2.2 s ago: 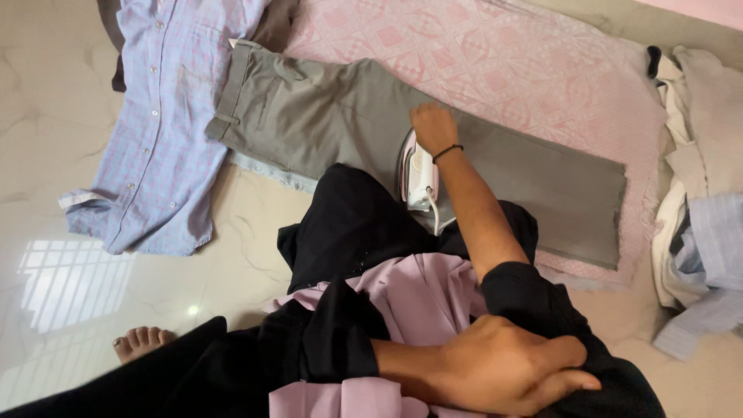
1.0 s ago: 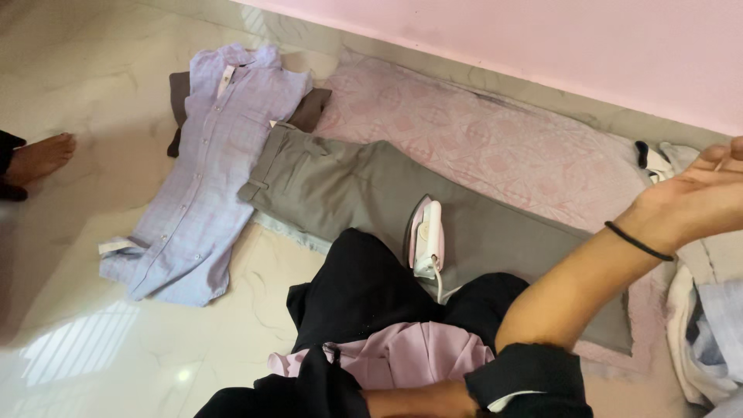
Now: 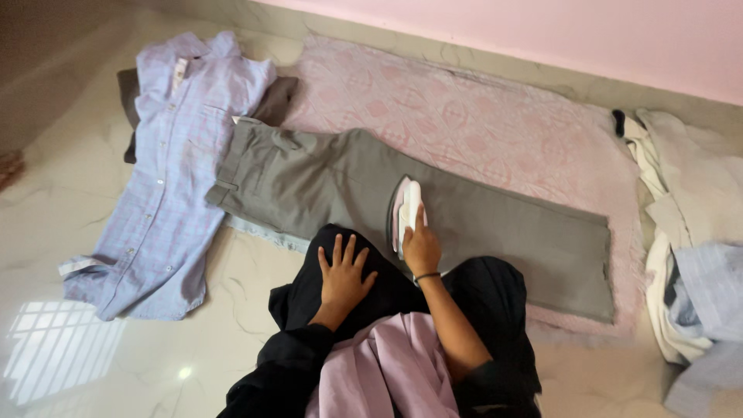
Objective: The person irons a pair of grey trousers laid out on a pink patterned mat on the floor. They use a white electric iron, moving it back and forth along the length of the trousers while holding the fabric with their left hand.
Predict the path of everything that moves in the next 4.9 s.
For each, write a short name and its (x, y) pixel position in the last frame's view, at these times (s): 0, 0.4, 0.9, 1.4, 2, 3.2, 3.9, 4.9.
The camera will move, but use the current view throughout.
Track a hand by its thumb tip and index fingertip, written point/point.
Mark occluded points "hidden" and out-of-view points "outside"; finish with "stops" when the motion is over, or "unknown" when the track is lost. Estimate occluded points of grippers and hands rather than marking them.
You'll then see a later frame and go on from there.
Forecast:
white electric iron: (406, 216) (417, 205) (426, 228) (436, 224) (437, 225) (539, 268) (546, 242) (379, 195)
left hand: (374, 275)/(364, 248) (372, 270)/(364, 246) (362, 248)/(358, 242) (361, 239)/(357, 234) (357, 237)/(353, 232) (360, 247)/(358, 241) (361, 245)/(357, 241) (353, 243)/(345, 233)
right hand: (406, 228)/(423, 202) (415, 220)/(434, 195) (425, 243)/(449, 215) (433, 237)/(463, 211) (432, 233)/(467, 209) (535, 280)/(565, 268) (540, 239)/(584, 241) (393, 207)/(394, 177)

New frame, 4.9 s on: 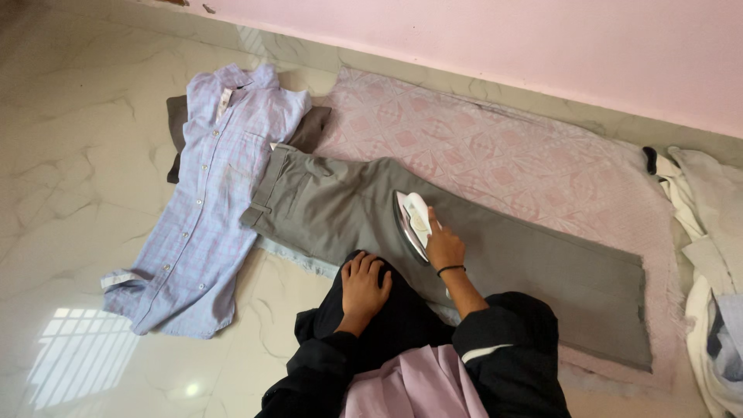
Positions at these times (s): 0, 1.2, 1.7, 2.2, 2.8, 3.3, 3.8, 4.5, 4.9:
white electric iron: (416, 225) (386, 213) (400, 230) (409, 221) (428, 208) (435, 273) (460, 223) (467, 233) (453, 239)
left hand: (389, 272)/(381, 261) (390, 275)/(384, 268) (388, 277)/(382, 269) (387, 278)/(381, 272) (389, 280)/(382, 274) (390, 279)/(382, 272) (391, 281)/(384, 274) (501, 327)/(483, 321) (493, 410)/(480, 400)
right hand: (427, 237)/(430, 207) (405, 237)/(402, 203) (408, 262)/(421, 234) (411, 246)/(427, 218) (426, 228)/(447, 205) (433, 308)/(457, 282) (451, 255)/(476, 233) (440, 225)/(447, 213) (476, 173)/(476, 175)

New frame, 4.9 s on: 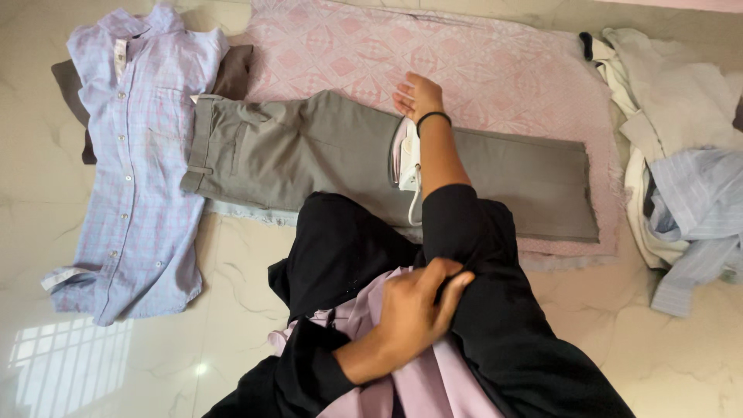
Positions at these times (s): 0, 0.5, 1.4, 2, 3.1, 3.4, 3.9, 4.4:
white electric iron: (407, 153) (407, 153) (407, 153) (408, 125) (558, 195) (536, 213) (491, 170) (404, 201)
left hand: (466, 283)/(453, 279) (556, 310)/(545, 310) (434, 314)/(432, 294) (333, 252)/(318, 235) (330, 249)/(318, 221) (335, 269)/(318, 219) (330, 239)/(321, 216) (332, 241)/(323, 216)
right hand: (418, 78)/(418, 80) (329, 172)/(328, 167) (525, 4)/outside (414, 152)/(415, 123) (543, 211)/(560, 217) (523, 234)/(545, 234) (474, 176)/(501, 177) (427, 218)/(434, 197)

